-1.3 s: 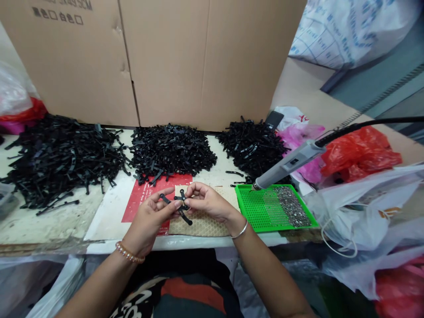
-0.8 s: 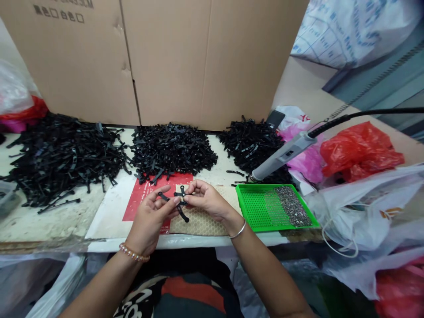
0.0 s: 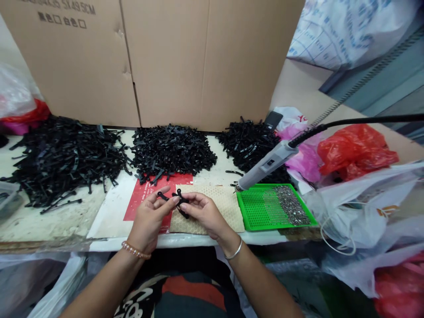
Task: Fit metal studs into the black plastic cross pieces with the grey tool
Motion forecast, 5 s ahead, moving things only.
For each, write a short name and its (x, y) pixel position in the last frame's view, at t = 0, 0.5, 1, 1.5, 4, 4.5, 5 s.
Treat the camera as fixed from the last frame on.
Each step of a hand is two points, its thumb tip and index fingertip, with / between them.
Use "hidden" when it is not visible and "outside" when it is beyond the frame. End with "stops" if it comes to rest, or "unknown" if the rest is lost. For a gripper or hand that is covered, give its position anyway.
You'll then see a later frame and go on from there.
black plastic cross piece: (180, 200) (180, 202) (180, 202) (179, 202) hidden hidden (154, 228)

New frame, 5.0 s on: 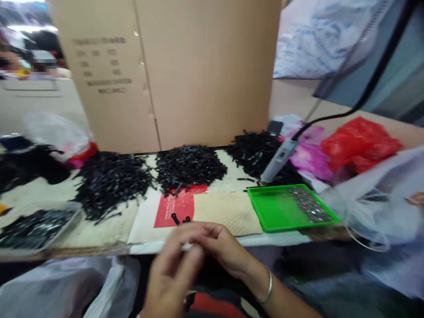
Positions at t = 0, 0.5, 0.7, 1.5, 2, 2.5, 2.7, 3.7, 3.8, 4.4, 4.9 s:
black plastic cross piece: (182, 222) (203, 206) (204, 204) (209, 203) (210, 205) (211, 203) (212, 203) (240, 198) (243, 197) (246, 199) (246, 201)
grey electric screwdriver: (278, 161) (278, 161) (278, 161) (278, 161) (278, 161) (278, 161) (278, 161) (270, 152) (269, 154) (322, 170) (332, 189)
left hand: (190, 249)/(192, 225) (205, 208)/(204, 206) (205, 205)/(203, 204) (212, 201)/(210, 203) (210, 200)/(209, 203) (215, 200)/(214, 202) (217, 202)/(215, 202) (247, 197)/(243, 199) (250, 195)/(245, 197) (254, 200)/(247, 201) (255, 201)/(246, 202)
right hand: (190, 242)/(183, 228) (208, 214)/(203, 204) (207, 212)/(203, 203) (213, 204)/(213, 205) (216, 203)/(212, 202) (215, 207)/(213, 204) (216, 207)/(214, 205) (259, 168)/(267, 152) (257, 168)/(263, 153) (301, 171)/(298, 170) (306, 191)/(304, 191)

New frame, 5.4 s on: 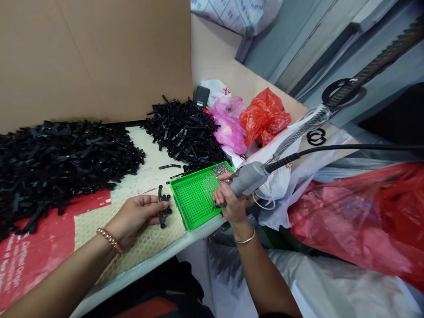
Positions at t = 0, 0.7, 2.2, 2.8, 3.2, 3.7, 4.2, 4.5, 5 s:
grey electric screwdriver: (242, 182) (239, 183) (153, 145) (155, 144) (153, 143) (161, 142) (200, 163) (199, 176) (180, 148)
right hand: (221, 184)/(222, 180) (218, 185)/(220, 182) (179, 158)/(179, 157) (176, 161)/(177, 158) (176, 162)/(176, 158) (183, 160)/(182, 155) (189, 192)/(186, 181) (189, 197)/(187, 190) (202, 192)/(191, 186)

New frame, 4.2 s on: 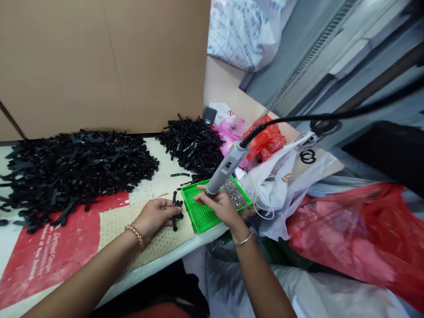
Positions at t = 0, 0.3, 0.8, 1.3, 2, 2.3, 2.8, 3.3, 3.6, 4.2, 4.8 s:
grey electric screwdriver: (226, 169) (219, 179) (208, 158) (208, 158) (208, 158) (208, 158) (208, 158) (208, 158) (201, 154) (230, 175) (226, 175)
right hand: (201, 196)/(198, 187) (199, 201)/(197, 196) (210, 197)/(201, 192) (203, 213)/(198, 203) (204, 213)/(199, 204) (206, 214)/(200, 206) (206, 212)/(201, 201) (196, 190)/(212, 163) (182, 163)/(187, 153) (216, 173)/(213, 173) (211, 175)/(209, 175)

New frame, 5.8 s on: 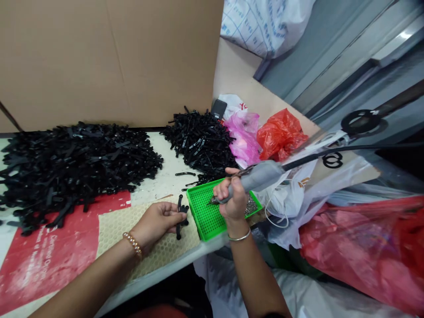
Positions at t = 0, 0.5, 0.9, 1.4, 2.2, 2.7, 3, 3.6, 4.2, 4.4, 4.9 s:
grey electric screwdriver: (250, 181) (230, 177) (229, 177) (228, 177) (218, 177) (259, 177) (250, 178) (253, 179) (252, 181) (278, 184) (225, 192)
right hand: (233, 177)/(227, 173) (216, 172)/(209, 172) (213, 173)/(208, 173) (212, 174)/(207, 174) (198, 178)/(195, 179) (232, 174)/(226, 170) (235, 174)/(232, 173) (237, 175)/(235, 175) (239, 176)/(237, 175) (255, 177)/(246, 175) (209, 189)/(202, 185)

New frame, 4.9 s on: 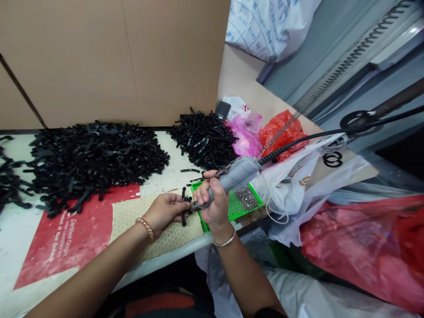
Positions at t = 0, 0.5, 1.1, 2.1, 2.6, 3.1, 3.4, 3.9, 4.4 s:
grey electric screwdriver: (229, 180) (230, 180) (223, 185) (253, 170) (254, 176) (254, 176) (252, 177) (259, 174) (224, 172)
right hand: (214, 180)/(207, 177) (214, 181)/(208, 177) (202, 188)/(200, 187) (240, 168)/(237, 167) (240, 174)/(238, 172) (239, 174)/(237, 172) (237, 175)/(235, 174) (244, 169)/(235, 166) (208, 170)/(205, 168)

